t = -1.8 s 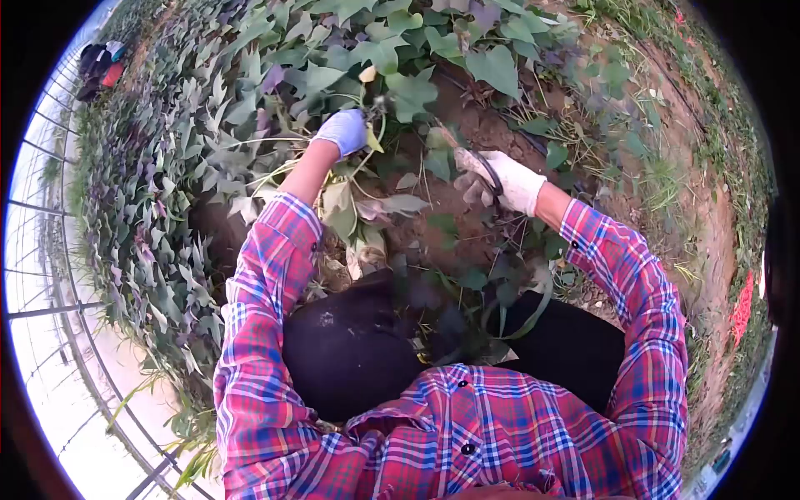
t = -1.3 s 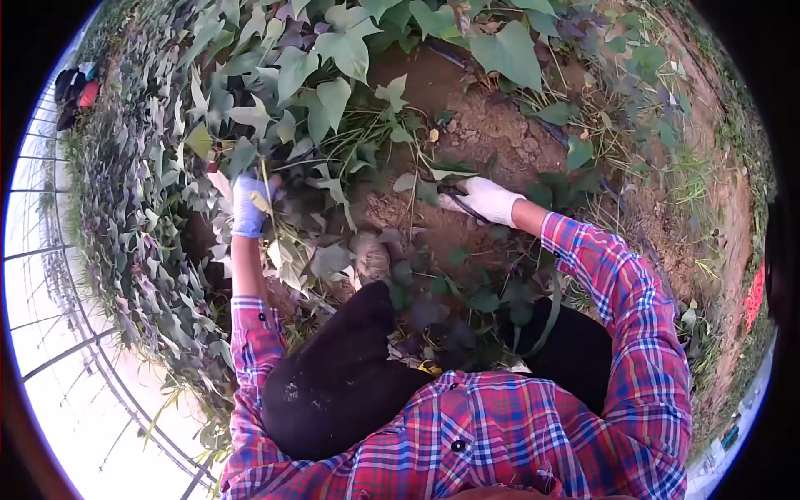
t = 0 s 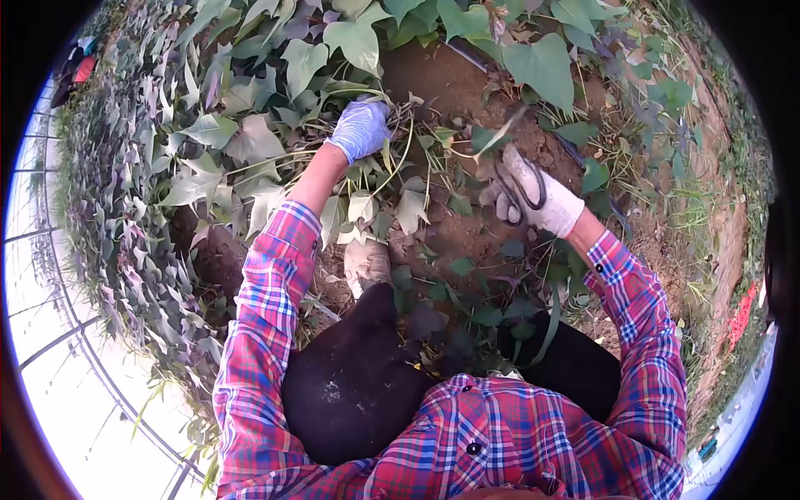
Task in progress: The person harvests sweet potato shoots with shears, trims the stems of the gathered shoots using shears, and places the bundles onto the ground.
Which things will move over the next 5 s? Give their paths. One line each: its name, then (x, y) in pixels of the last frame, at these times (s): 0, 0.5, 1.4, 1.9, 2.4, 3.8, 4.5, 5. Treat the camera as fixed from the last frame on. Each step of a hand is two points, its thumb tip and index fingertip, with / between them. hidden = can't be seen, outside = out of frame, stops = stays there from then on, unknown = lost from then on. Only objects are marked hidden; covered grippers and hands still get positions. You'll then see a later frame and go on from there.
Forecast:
metal shears with black loop handles: (500, 162) (472, 188) (469, 183) (478, 186) (475, 193) (710, 462) hidden (705, 408)
bunch of leafy sweet potato shoots: (372, 169) (382, 189) (394, 191) (399, 191) (319, 242) (493, 363) (600, 435) (549, 449)
left hand: (399, 132)/(387, 117) (395, 163)/(386, 151) (407, 153)/(391, 142) (410, 156)/(390, 143) (294, 211)/(286, 194) (433, 431)/(467, 323) (683, 398)/(715, 308) (623, 473)/(690, 413)
right hand: (512, 148)/(487, 178) (480, 175)/(465, 208) (463, 187)/(466, 204) (467, 187)/(477, 203) (474, 201)/(476, 212) (663, 474)/(724, 428) (696, 464)/(733, 419) (651, 448)/(709, 375)

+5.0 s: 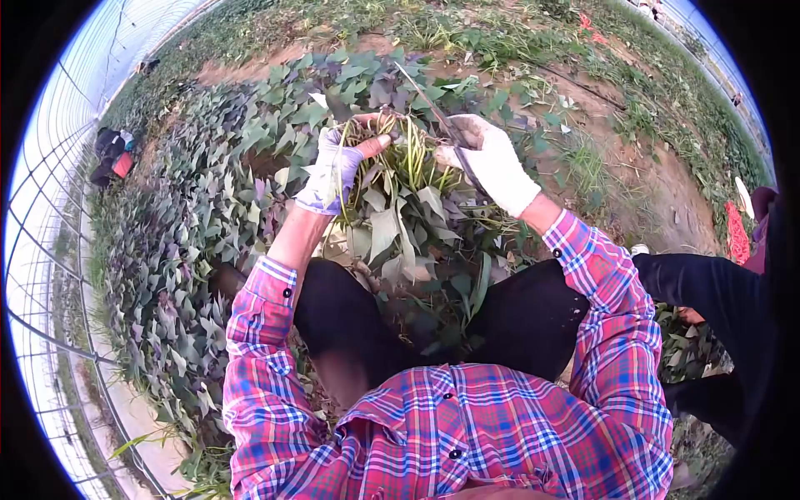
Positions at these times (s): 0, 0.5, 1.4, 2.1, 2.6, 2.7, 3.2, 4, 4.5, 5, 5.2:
metal shears with black loop handles: (446, 127) (530, 102) (460, 108) (480, 103) (482, 127) (468, 142) (448, 157) (446, 152) (428, 181) (457, 164) (458, 165)
bunch of leafy sweet potato shoots: (394, 181) (416, 176) (398, 184) (409, 180) (403, 179) (397, 176) (400, 194) (384, 182) (373, 185) (380, 182) (381, 183)
left hand: (389, 139)/(386, 118) (304, 135)/(306, 128) (386, 130)/(385, 118) (386, 151)/(390, 139) (391, 134)/(395, 126) (389, 131)/(388, 120) (409, 156)/(410, 146) (358, 147)/(358, 133) (341, 155)/(338, 133) (328, 167)/(325, 143) (335, 166)/(331, 142)
right hand: (440, 154)/(447, 127) (517, 113)/(526, 96) (449, 131)/(452, 104) (470, 119)/(467, 91) (497, 120)/(459, 130) (479, 141)/(449, 158) (458, 166)/(439, 175) (454, 166)/(436, 173) (445, 186)/(421, 201) (474, 163)/(443, 179) (474, 170)/(447, 180)

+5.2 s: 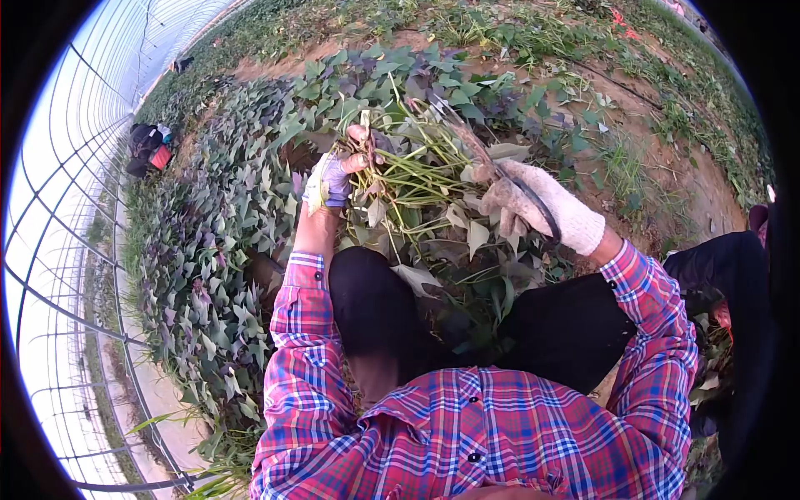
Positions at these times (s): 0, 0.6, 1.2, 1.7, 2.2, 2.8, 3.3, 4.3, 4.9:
metal shears with black loop handles: (488, 160) (487, 125) (493, 121) (503, 114) (485, 112) (485, 120) (527, 105) (509, 96) (518, 107)
bunch of leafy sweet potato shoots: (412, 177) (452, 190) (452, 179) (460, 175) (458, 172) (463, 180) (475, 176) (470, 179) (437, 165)
left hand: (366, 160)/(362, 136) (426, 154)/(426, 136) (434, 123)/(436, 113) (449, 123)/(452, 106) (453, 115)/(453, 97) (461, 129)/(460, 118) (463, 136)/(461, 122) (477, 148)/(467, 126) (401, 133)/(401, 122)
right hand: (503, 165)/(478, 175) (482, 148)/(482, 119) (481, 151)/(482, 119) (491, 138)/(495, 104) (473, 133)/(475, 100) (479, 143)/(474, 106) (514, 113)/(516, 98) (496, 110)/(497, 90) (552, 107)/(492, 120)

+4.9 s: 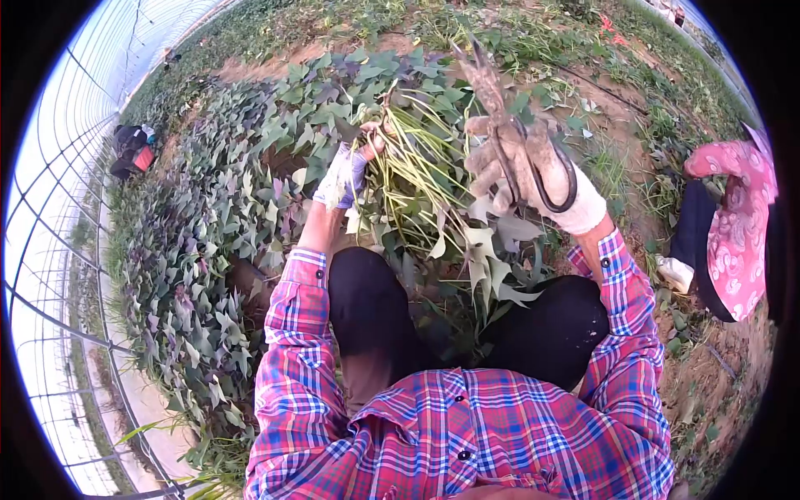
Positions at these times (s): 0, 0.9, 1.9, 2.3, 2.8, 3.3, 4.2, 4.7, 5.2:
metal shears with black loop handles: (502, 119) (450, 180) (446, 154) (444, 147) (446, 141) (453, 150) (548, 70) (540, 106) (484, 129)
bunch of leafy sweet potato shoots: (419, 175) (406, 179) (416, 172) (414, 175) (411, 176) (415, 186) (426, 169) (414, 210) (452, 224)
left hand: (382, 142)/(383, 130) (362, 150)/(368, 127) (402, 126)/(398, 120) (402, 121)/(400, 115) (399, 121)/(396, 112) (408, 128)/(409, 119) (362, 161)/(362, 146) (338, 145)/(336, 137) (462, 175)/(469, 168)
right hand: (537, 120)/(475, 131) (472, 191)/(444, 198) (448, 175)/(434, 167) (445, 178)/(441, 160) (446, 171)/(448, 157) (454, 176)/(462, 167) (528, 87)/(531, 66) (524, 136)/(521, 105) (479, 152)/(477, 121)

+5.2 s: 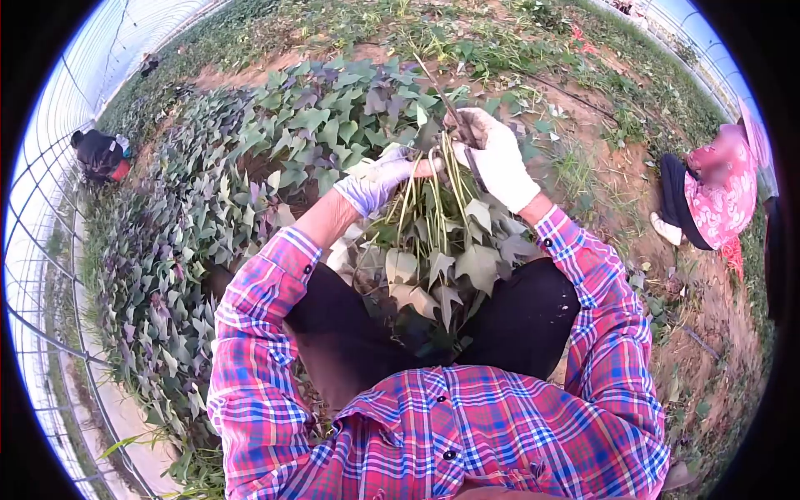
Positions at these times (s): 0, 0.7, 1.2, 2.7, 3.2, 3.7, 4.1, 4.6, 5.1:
metal shears with black loop handles: (460, 125) (478, 127) (476, 126) (491, 112) (470, 133) (474, 132) (470, 118) stops
bunch of leafy sweet potato shoots: (431, 212) (444, 200) (433, 192) (447, 191) (442, 196) (435, 197) (431, 185) stops
left hand: (441, 165)/(446, 161) (447, 167)/(447, 150) (427, 144)/(431, 132) (457, 157)/(457, 143) (456, 145)/(447, 135) (436, 173)/(449, 145) (424, 147)/(430, 121) (424, 137)/(423, 122) (427, 139)/(424, 133)
right hand: (455, 145)/(453, 118) (468, 144)/(467, 122) (461, 144)/(464, 114) (475, 132)/(481, 103) (458, 159)/(469, 109) (467, 154)/(476, 101) (459, 146)/(472, 92) (458, 152)/(475, 84) (449, 148)/(467, 85)

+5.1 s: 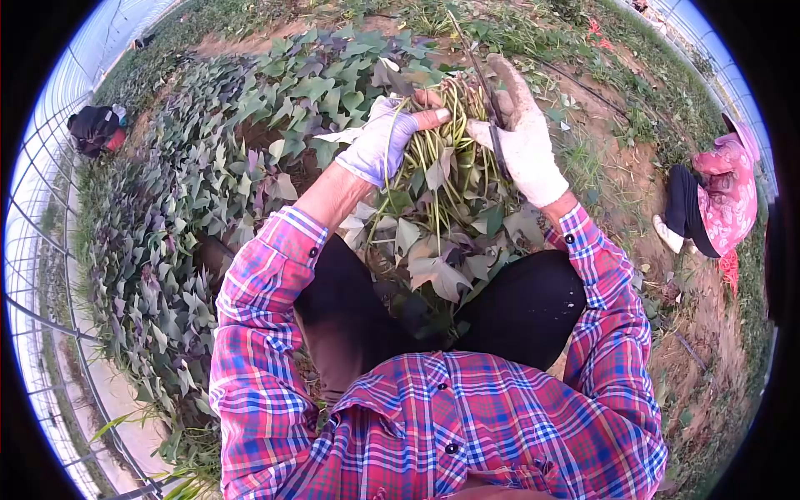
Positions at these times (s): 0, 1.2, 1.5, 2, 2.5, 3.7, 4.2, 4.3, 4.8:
metal shears with black loop handles: (489, 100) (506, 96) (503, 98) (504, 103) (503, 104) (492, 56) (459, 69) (470, 72) (368, 186)
bunch of leafy sweet potato shoots: (445, 165) (448, 168) (448, 168) (462, 174) (462, 174) (443, 160) (442, 185) (408, 185) (255, 221)
left hand: (445, 116)/(442, 110) (427, 119)/(443, 91) (439, 116)/(436, 95) (458, 113)/(464, 98) (462, 117)/(462, 89) (479, 154)/(446, 69) (477, 167)/(476, 138) (431, 152)/(414, 144) (263, 203)/(253, 195)
right hand: (470, 127)/(494, 64) (491, 116)/(505, 66) (491, 119)/(502, 68) (481, 125)/(503, 74) (487, 119)/(501, 75) (462, 95)/(479, 36) (457, 95)/(458, 60) (466, 92)/(450, 72) (361, 188)/(365, 201)

